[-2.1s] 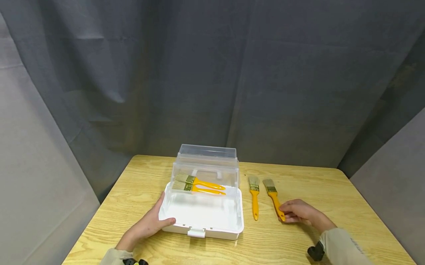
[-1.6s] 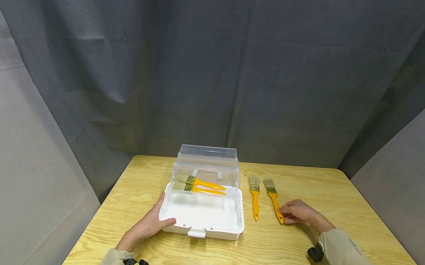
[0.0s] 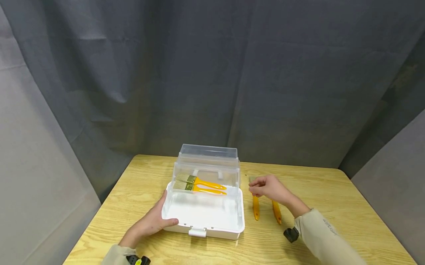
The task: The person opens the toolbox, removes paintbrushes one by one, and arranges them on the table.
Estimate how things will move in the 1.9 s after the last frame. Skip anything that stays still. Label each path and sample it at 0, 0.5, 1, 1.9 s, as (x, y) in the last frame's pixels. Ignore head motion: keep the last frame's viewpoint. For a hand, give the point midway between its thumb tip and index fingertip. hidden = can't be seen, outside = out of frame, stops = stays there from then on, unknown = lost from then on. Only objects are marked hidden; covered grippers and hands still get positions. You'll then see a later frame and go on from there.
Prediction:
right hand: (254, 187) (235, 182) (226, 182) (221, 184)

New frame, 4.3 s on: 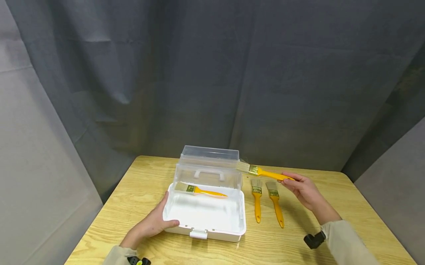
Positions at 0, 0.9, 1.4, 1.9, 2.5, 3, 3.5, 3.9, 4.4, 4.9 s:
yellow-handled paintbrush: (265, 173) (301, 187) (308, 193) (305, 199) (297, 203) (293, 205) (290, 204) stops
right hand: (286, 175) (325, 192) (331, 197) (325, 203) (313, 209) (306, 211) (301, 210) (300, 211) (302, 212) (296, 202)

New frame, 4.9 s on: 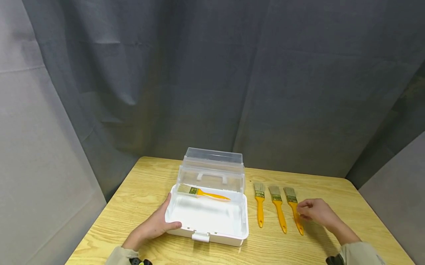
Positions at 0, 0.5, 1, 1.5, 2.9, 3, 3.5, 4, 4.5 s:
yellow-handled paintbrush: (203, 193) (203, 193) (203, 193) (203, 193) (203, 192) (203, 192) (205, 187) (214, 184) (231, 181)
right hand: (299, 207) (275, 193) (254, 188) (235, 191) (225, 193) (224, 192) (224, 185) (234, 180) (252, 177)

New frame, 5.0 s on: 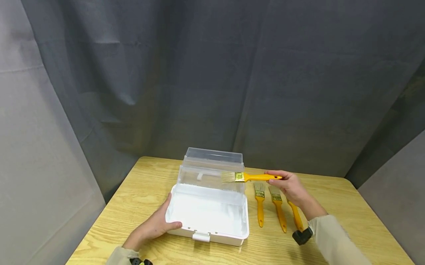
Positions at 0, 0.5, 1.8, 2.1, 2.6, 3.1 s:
yellow-handled paintbrush: (251, 177) (274, 178) (320, 194) (327, 198) (329, 203) hidden
right hand: (271, 175) (294, 178) (341, 198) (348, 203) (350, 208) unknown

